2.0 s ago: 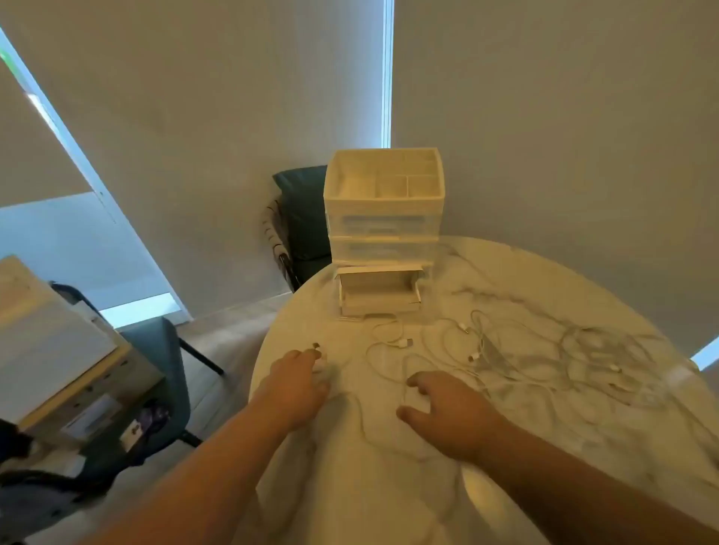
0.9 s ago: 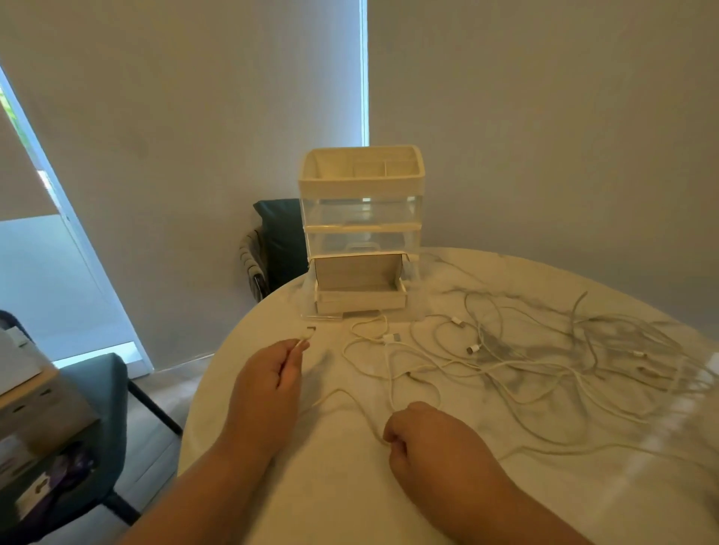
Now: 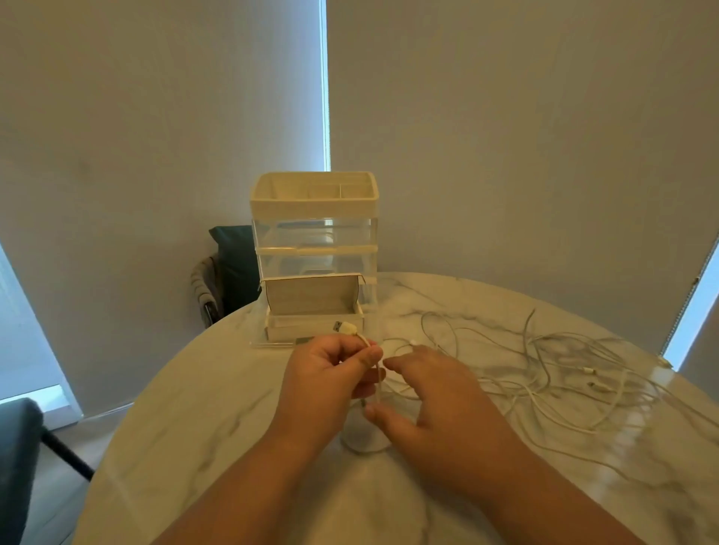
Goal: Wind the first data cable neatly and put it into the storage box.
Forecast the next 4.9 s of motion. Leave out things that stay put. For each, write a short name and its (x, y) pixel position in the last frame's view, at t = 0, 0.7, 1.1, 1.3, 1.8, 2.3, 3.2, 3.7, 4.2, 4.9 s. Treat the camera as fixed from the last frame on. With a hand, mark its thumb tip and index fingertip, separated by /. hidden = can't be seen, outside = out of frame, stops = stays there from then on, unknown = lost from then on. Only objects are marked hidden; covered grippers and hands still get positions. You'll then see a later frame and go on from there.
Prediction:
cream USB data cable: (377, 376) (374, 373) (403, 385) (456, 420) (417, 345) (435, 320) (412, 360) (361, 414) (358, 381) (441, 419)
left hand: (377, 349)/(375, 354) (298, 314)/(308, 313) (346, 350)/(306, 314) (410, 375)/(420, 391) (366, 340)/(386, 356) (370, 360)/(382, 386) (396, 375)/(415, 382) (387, 370)/(437, 343) (382, 391)/(418, 338) (439, 482)/(468, 480)
right hand: (370, 404)/(373, 367) (401, 386)/(395, 407) (438, 342)/(423, 343) (441, 329)/(426, 324) (443, 381)/(430, 373) (489, 311)/(483, 293) (430, 341)/(417, 334) (381, 402)/(361, 418) (419, 367)/(404, 368) (446, 336)/(430, 330)

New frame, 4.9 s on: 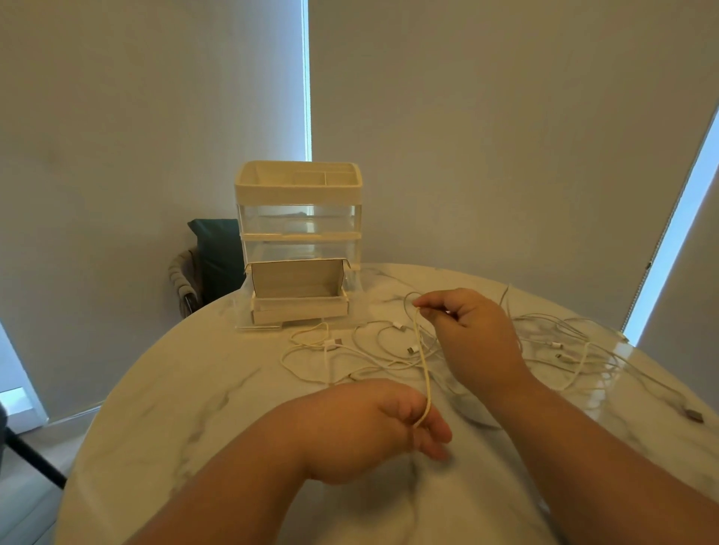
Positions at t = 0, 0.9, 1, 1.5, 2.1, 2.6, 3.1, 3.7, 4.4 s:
cream USB data cable: (426, 374) (328, 362) (327, 362) (369, 339) (391, 394) (370, 356) (390, 362) (328, 337) (344, 348)
left hand: (423, 433)/(450, 430) (323, 311)/(335, 267) (315, 308)/(326, 268) (373, 363)/(408, 356) (411, 393)/(446, 398) (375, 359)/(378, 359) (380, 311)/(395, 332) (312, 284)/(345, 274) (341, 306)/(362, 295)
right hand: (428, 307)/(413, 300) (366, 417)/(337, 415) (352, 415)/(324, 409) (382, 348)/(385, 373) (404, 343)/(391, 335) (385, 358)/(389, 364) (392, 340)/(388, 350) (371, 389)/(357, 410) (352, 422)/(340, 414)

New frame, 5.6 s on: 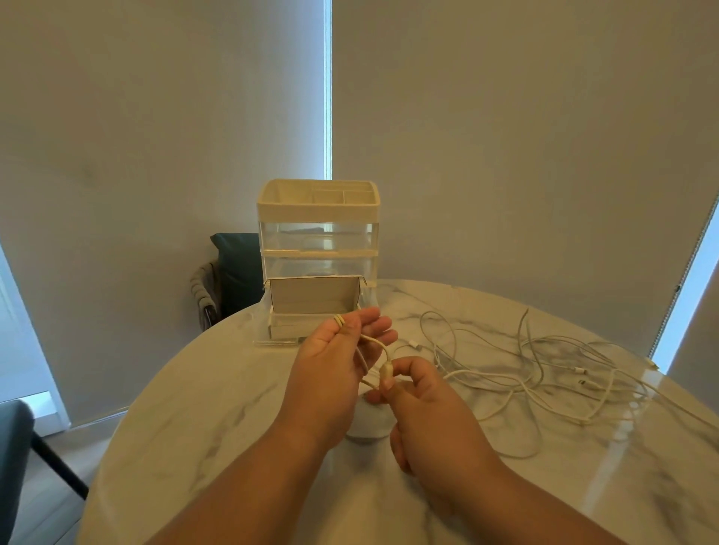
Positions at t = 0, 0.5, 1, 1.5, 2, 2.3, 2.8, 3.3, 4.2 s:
cream USB data cable: (371, 354) (353, 367) (356, 381) (360, 356) (360, 396) (407, 376) (400, 401) (335, 376) (374, 376)
left hand: (351, 317)/(378, 313) (335, 322)/(359, 309) (333, 334)/(344, 340) (348, 320)/(378, 304) (347, 318)/(374, 342) (412, 346)/(442, 410) (428, 382)/(451, 401) (308, 303)/(326, 305) (376, 329)/(407, 338)
right hand: (386, 377)/(380, 380) (355, 415)/(353, 448) (357, 386)/(339, 428) (372, 385)/(374, 391) (383, 407)/(382, 413) (413, 353)/(413, 368) (419, 345)/(418, 354) (352, 428)/(336, 434) (413, 349)/(409, 366)

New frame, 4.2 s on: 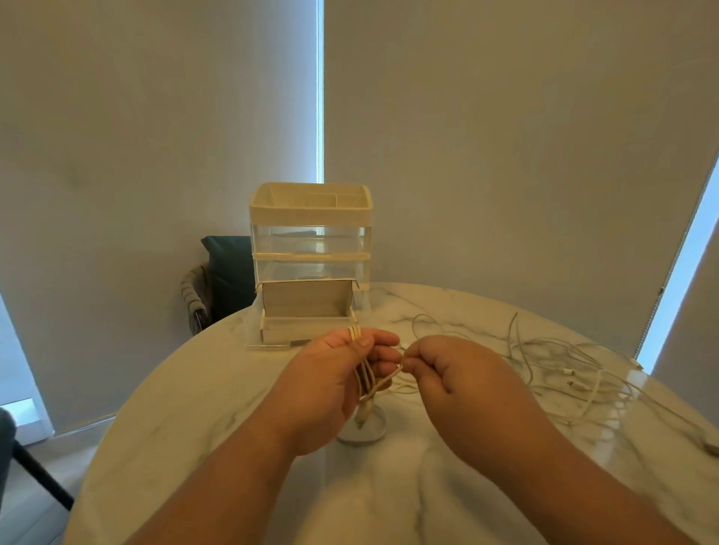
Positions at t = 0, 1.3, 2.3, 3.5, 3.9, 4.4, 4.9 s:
cream USB data cable: (366, 380) (338, 368) (308, 354) (398, 367) (392, 371) (386, 387) (371, 370)
left hand: (369, 333)/(399, 341) (290, 294)/(302, 307) (286, 318)/(302, 308) (409, 369)/(407, 423) (404, 379)/(385, 415) (375, 339)/(356, 377) (350, 317)/(335, 369)
right hand: (405, 353)/(401, 369) (363, 413)/(331, 406) (340, 451)/(315, 430) (413, 351)/(399, 351) (403, 355)/(390, 364) (388, 376)/(357, 347) (378, 374)/(364, 387)

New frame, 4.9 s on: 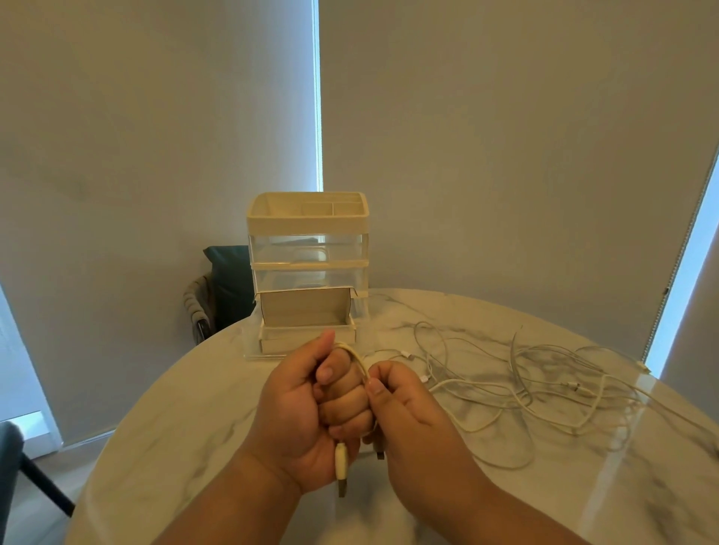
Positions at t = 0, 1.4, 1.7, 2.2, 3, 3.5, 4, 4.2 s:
cream USB data cable: (363, 380) (372, 389) (379, 396) (377, 394) (371, 387) (373, 386) (386, 404) (393, 439)
left hand: (340, 327)/(325, 380) (348, 342)/(367, 362) (353, 348)/(369, 368) (348, 346)/(370, 364) (338, 341)/(364, 357) (339, 340)/(361, 375) (374, 373)/(387, 377) (385, 401)/(384, 416)
right hand: (370, 384)/(357, 398) (379, 397)/(380, 393) (384, 402)/(377, 400) (378, 395)/(375, 388) (375, 414)/(360, 390) (382, 390)/(367, 387) (396, 379)/(374, 373) (394, 398)/(374, 405)

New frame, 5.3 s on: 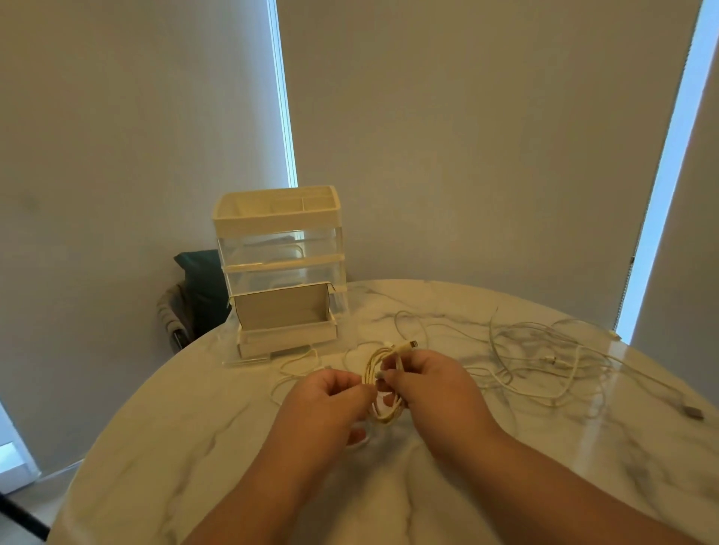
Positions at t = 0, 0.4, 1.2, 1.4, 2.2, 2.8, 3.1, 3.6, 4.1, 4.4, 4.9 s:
cream USB data cable: (383, 384) (376, 405) (378, 403) (373, 402) (373, 394) (377, 393) (379, 398) (377, 394) (375, 391) (363, 378) (370, 391)
left hand: (372, 389)/(370, 390) (362, 374)/(370, 372) (358, 369)/(372, 370) (354, 366)/(367, 367) (353, 367)/(364, 367) (363, 370)/(366, 369) (369, 371)/(368, 381) (359, 373)/(365, 361) (350, 367)/(363, 362) (338, 366)/(348, 361) (347, 370)/(354, 360)
right hand: (388, 376)/(379, 371) (374, 392)/(369, 358) (376, 408)/(368, 364) (359, 402)/(365, 367) (358, 373)/(364, 361) (374, 357)/(373, 359) (367, 365)/(377, 368) (385, 380)/(373, 359) (374, 368)/(379, 360) (382, 360)/(369, 358) (388, 391)/(383, 361)

